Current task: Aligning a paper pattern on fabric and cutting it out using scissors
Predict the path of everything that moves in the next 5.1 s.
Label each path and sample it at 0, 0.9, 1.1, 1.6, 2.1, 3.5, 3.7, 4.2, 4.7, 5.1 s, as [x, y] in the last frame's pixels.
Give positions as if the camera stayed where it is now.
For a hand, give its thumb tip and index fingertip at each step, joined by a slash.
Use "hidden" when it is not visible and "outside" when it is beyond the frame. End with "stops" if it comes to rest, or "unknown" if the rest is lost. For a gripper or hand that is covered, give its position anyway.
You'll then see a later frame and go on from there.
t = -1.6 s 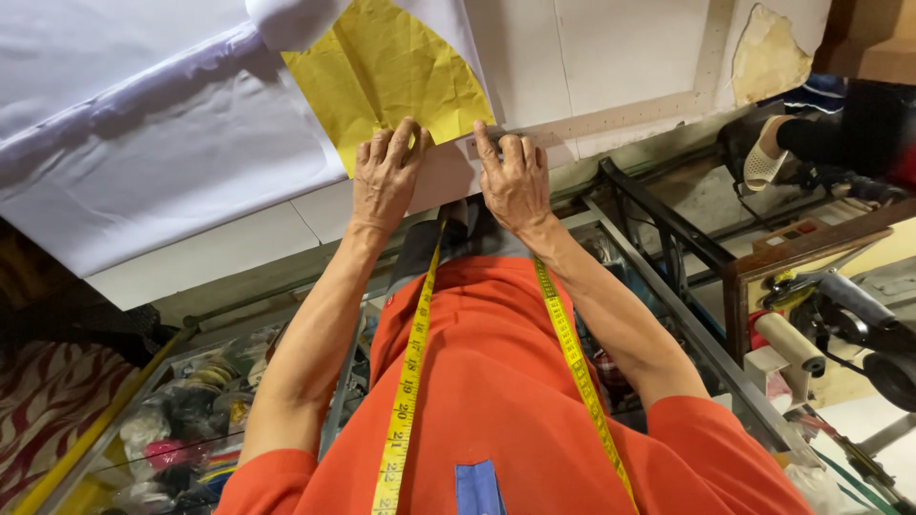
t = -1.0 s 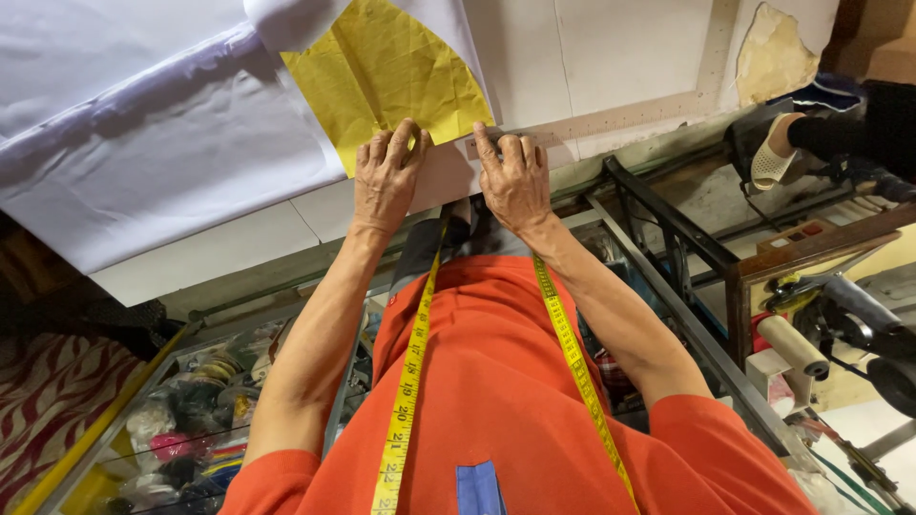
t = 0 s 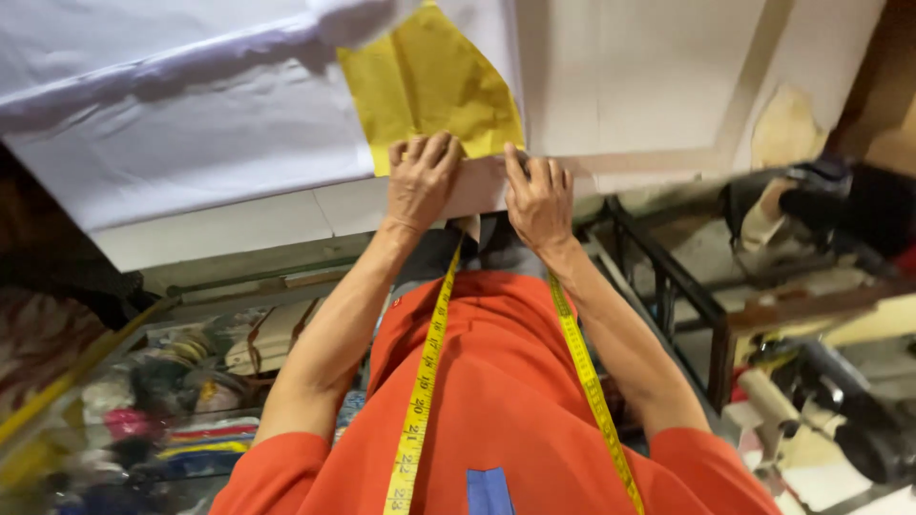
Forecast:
round dark metal weight: hidden hidden hidden hidden outside [423, 53] stops
left hand: [463, 151]/[459, 139] [477, 141]/[448, 86] [476, 139]/[447, 83] [474, 139]/[448, 85] [467, 141]/[442, 90] [455, 142]/[421, 94] [453, 141]/[418, 92] [429, 169]/[394, 131] [392, 186]/[353, 159] [357, 218]/[327, 203]
right hand: [514, 178]/[506, 144] [515, 180]/[504, 143] [544, 81]/[535, 45] outside outside outside outside [581, 126]/[581, 92] [590, 173]/[569, 132] [500, 101]/[490, 87]

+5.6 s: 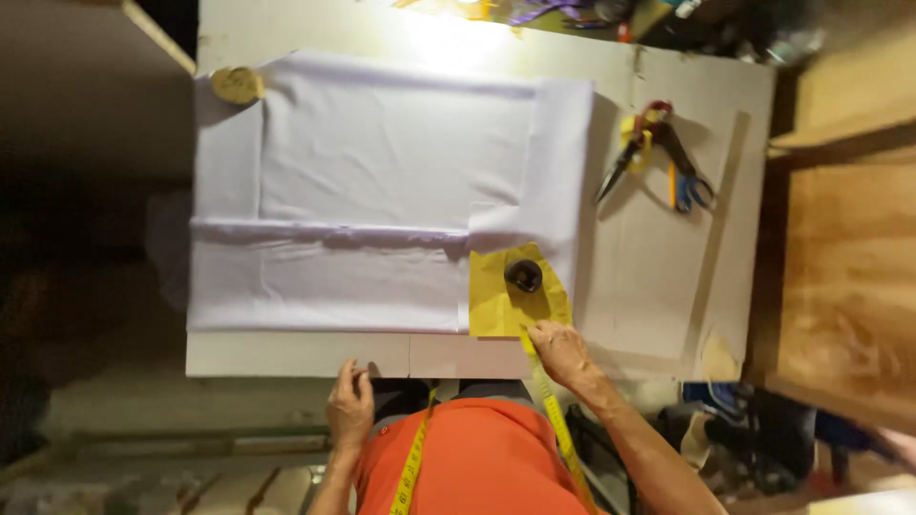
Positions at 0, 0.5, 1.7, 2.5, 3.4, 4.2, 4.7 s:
left hand: [362, 378]/[355, 360] [307, 324]/[305, 307] [393, 374]/[399, 371] [459, 327]/[456, 333] [454, 336]/[452, 341] [483, 331]/[485, 318] [488, 323]/[500, 310]
right hand: [545, 343]/[534, 341] [501, 416]/[504, 407] [465, 370]/[491, 342] [464, 360]/[485, 330] [458, 359]/[472, 328] [508, 351]/[531, 327] [519, 349]/[539, 324]

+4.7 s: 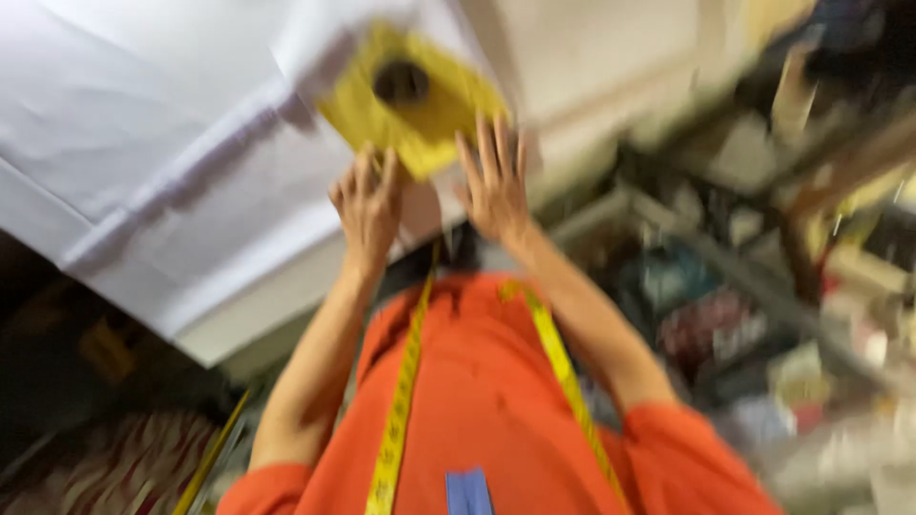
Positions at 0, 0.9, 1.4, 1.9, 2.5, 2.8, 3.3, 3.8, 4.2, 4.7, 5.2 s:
blue-handled scissors: hidden hidden hidden outside [428, 253] [410, 246] [405, 237] [407, 235] [405, 235] stops
left hand: [394, 182]/[393, 161] [413, 183]/[382, 154] [381, 182]/[374, 161] [378, 192]/[373, 165] [376, 204]/[370, 166] [369, 201]/[366, 169] [367, 197]/[364, 167] [365, 196]/[364, 167] [363, 198]/[359, 162] [363, 199]/[356, 162] [351, 208]/[350, 183]

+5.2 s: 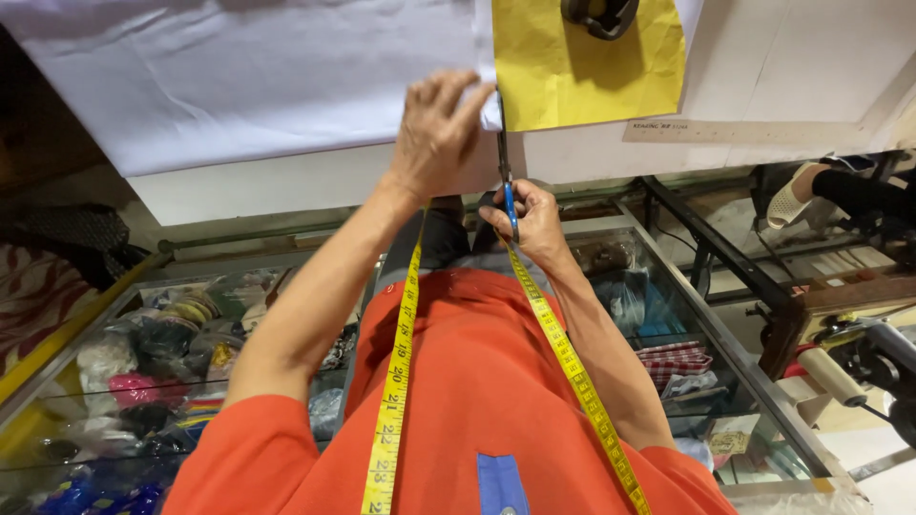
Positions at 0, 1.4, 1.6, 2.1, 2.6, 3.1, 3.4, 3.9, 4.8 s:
blue-handled scissors: [505, 166] [504, 145] [504, 136] [507, 127] [506, 122] [508, 111] [509, 106] [509, 99] [505, 82]
left hand: [461, 114]/[484, 84] [488, 120]/[485, 126] [488, 119]/[486, 126] [491, 120]/[486, 120] [488, 117]/[487, 116] [486, 118]/[485, 118] [478, 112]/[482, 111] [481, 112]/[482, 109] [471, 109]/[476, 104]
right hand: [481, 209]/[499, 205] [486, 189]/[495, 174] [480, 183]/[491, 171] [481, 170]/[495, 161] [479, 167]/[492, 160] [480, 154]/[491, 147] [485, 153]/[492, 150] [480, 148]/[500, 148] [473, 134]/[489, 134]

